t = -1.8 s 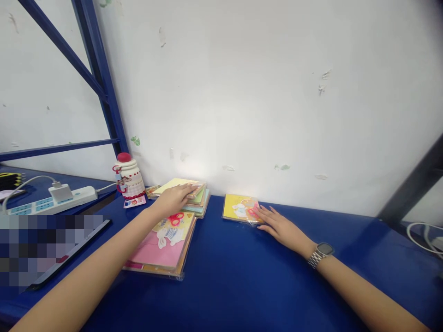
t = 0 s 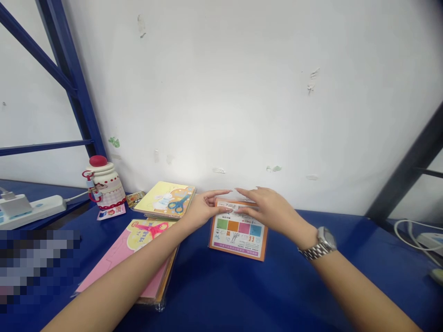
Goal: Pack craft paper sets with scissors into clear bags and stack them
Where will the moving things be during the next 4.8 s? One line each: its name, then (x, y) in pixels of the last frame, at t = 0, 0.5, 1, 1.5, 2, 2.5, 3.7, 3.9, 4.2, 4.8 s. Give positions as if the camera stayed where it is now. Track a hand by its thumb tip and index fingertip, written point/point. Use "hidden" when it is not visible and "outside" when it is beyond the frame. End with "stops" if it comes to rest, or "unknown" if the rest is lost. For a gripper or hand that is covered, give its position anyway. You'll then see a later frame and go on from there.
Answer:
left hand: (231, 209)/(230, 191) (232, 211)/(232, 190) (231, 209)/(230, 190) (231, 211)/(232, 190) (233, 213)/(233, 191) (234, 214)/(234, 192) (232, 213)/(232, 181) (231, 211)/(233, 187) (231, 212)/(234, 192) (230, 205)/(230, 187)
right hand: (241, 208)/(238, 190) (247, 207)/(242, 185) (253, 202)/(247, 188) (261, 196)/(254, 196) (248, 204)/(241, 193) (265, 199)/(258, 200) (257, 218)/(241, 208) (265, 200)/(245, 205) (249, 211)/(243, 217) (246, 218)/(244, 217)

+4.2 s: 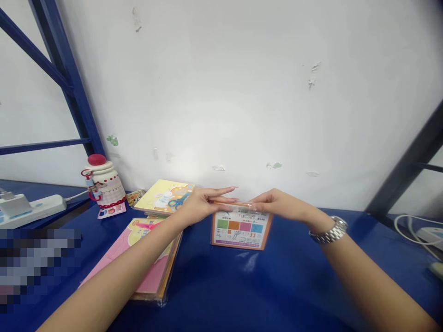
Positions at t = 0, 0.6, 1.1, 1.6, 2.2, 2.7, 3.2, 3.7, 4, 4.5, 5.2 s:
bagged yellow paper set with red scissors: (242, 226) (239, 225) (239, 228) (240, 244) (239, 317) (236, 308) (234, 222) (228, 211) (234, 211) stops
pale yellow craft paper set: (165, 196) (165, 196) (165, 196) (165, 196) (165, 196) (165, 196) (165, 196) (163, 198) (164, 204) (237, 261) (226, 243)
clear plastic bag: (165, 196) (165, 196) (165, 196) (165, 196) (165, 196) (165, 196) (165, 196) (163, 198) (163, 204) (240, 262) (228, 241)
small blue scissors: (178, 201) (178, 201) (178, 201) (178, 201) (178, 201) (178, 201) (178, 201) (177, 204) (198, 221) (252, 266) hidden
left hand: (231, 209)/(234, 189) (230, 202)/(230, 184) (229, 213)/(234, 188) (215, 249)/(236, 238) outside outside/(232, 324) (169, 208)/(172, 201) (180, 218)/(186, 195) (185, 218)/(190, 202) (241, 263)/(259, 252) (215, 241)/(217, 229)
right hand: (249, 208)/(243, 214) (247, 215)/(245, 214) (242, 213)/(244, 217) (274, 257)/(249, 234) outside outside/(228, 313) (243, 237)/(233, 222) (241, 231)/(236, 211) (253, 234)/(251, 210) (246, 259)/(243, 222) (253, 239)/(257, 218)

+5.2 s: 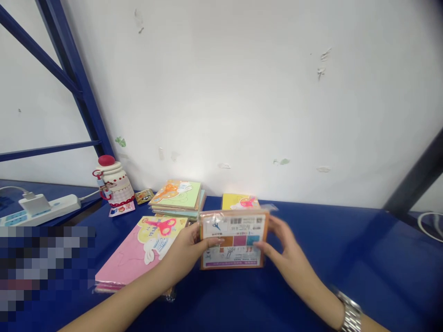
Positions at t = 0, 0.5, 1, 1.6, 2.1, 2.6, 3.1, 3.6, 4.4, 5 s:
pale yellow craft paper set: (233, 240) (242, 250) (227, 251) (247, 231) (257, 224) (275, 217) (261, 223) (261, 225) (236, 261) (228, 236)
clear plastic bag: (235, 238) (249, 255) (235, 251) (245, 230) (206, 218) (206, 220) (206, 219) (207, 188) (209, 210) (209, 210)
small blue scissors: hidden hidden (242, 244) (227, 244) (215, 244) (216, 232) (216, 232) (221, 214) hidden hidden
left hand: (222, 238)/(223, 226) (215, 257)/(234, 241) (217, 259)/(233, 245) (218, 233)/(207, 198) (199, 206)/(206, 211) (196, 205)/(186, 180) (196, 220)/(169, 189) (179, 206)/(182, 183) (224, 239)/(240, 231) (208, 220)/(216, 218)
right hand: (260, 236)/(264, 215) (255, 280)/(255, 271) (256, 264)/(246, 246) (268, 232)/(256, 226) (275, 214)/(264, 214) (289, 207)/(285, 204) (280, 219)/(272, 212) (278, 219)/(272, 213) (266, 284)/(245, 263) (274, 226)/(261, 217)

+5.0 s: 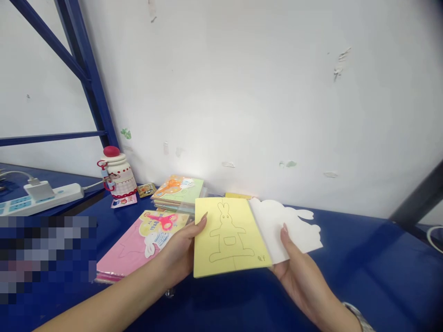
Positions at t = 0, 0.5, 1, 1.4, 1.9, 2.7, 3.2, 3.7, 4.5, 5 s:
pale yellow craft paper set: (230, 236) (229, 236) (230, 238) (244, 253) (245, 259) (245, 255) (243, 255) (241, 261) (285, 218) (271, 231)
clear plastic bag: (216, 208) (216, 208) (216, 208) (216, 208) (216, 208) (216, 208) (216, 208) (216, 208) (223, 202) (213, 248)
left hand: (211, 218)/(218, 217) (207, 214)/(210, 214) (211, 218)/(215, 212) (234, 251)/(241, 239) (240, 274)/(240, 237) (250, 286)/(249, 253) (243, 265)/(242, 248) (229, 239)/(245, 240) (196, 210)/(205, 199) (200, 209)/(204, 203)
right hand: (280, 229)/(264, 219) (263, 301)/(253, 227) (274, 256)/(263, 218) (264, 251)/(280, 209) (270, 261)/(287, 231) (262, 257)/(285, 216) (268, 255)/(280, 211) (269, 266)/(259, 248) (292, 218)/(292, 213) (278, 228)/(272, 226)

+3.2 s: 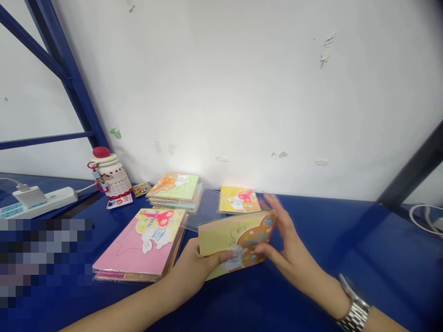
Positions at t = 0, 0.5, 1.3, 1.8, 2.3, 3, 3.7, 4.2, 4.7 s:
pale yellow craft paper set: (235, 243) (233, 249) (277, 206) (263, 220) (268, 234) (251, 226) (289, 196) (264, 215) (274, 209)
clear plastic bag: (207, 207) (207, 207) (216, 195) (208, 239) (205, 220) (232, 250) (210, 221) (190, 201) (186, 195)
left hand: (236, 253)/(236, 237) (220, 229)/(237, 229) (190, 205)/(198, 193) (193, 204)/(197, 198) (185, 197)/(188, 188) (225, 311)/(220, 211) (198, 223)/(206, 196) (175, 189)/(194, 182) (173, 188)/(187, 180)
right hand: (259, 241)/(269, 200) (262, 252)/(249, 236) (282, 206)/(284, 202) (269, 217)/(264, 215) (280, 222)/(270, 216) (261, 223)/(254, 223) (297, 204)/(299, 189) (274, 214)/(268, 207) (284, 211)/(278, 203)

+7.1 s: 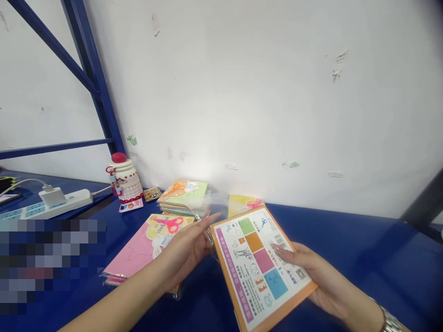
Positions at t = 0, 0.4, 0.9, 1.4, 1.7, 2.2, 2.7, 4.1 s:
pale yellow craft paper set: (262, 265) (269, 243) (267, 238) (275, 228) (274, 229) (255, 230) (251, 236) (243, 247)
clear plastic bag: (216, 210) (221, 216) (223, 228) (223, 214) (221, 220) (201, 196) (194, 197) (215, 210)
left hand: (211, 214)/(229, 214) (218, 225)/(231, 218) (225, 233)/(245, 233) (223, 231)/(245, 237) (227, 237)/(251, 244) (223, 227)/(233, 220) (217, 232)/(222, 210) (219, 233)/(221, 216)
right hand: (272, 248)/(258, 244) (277, 237)/(268, 240) (276, 234)/(268, 233) (287, 229)/(281, 218) (288, 231)/(282, 218) (265, 249)/(252, 256) (263, 258)/(252, 273) (255, 293)/(251, 327)

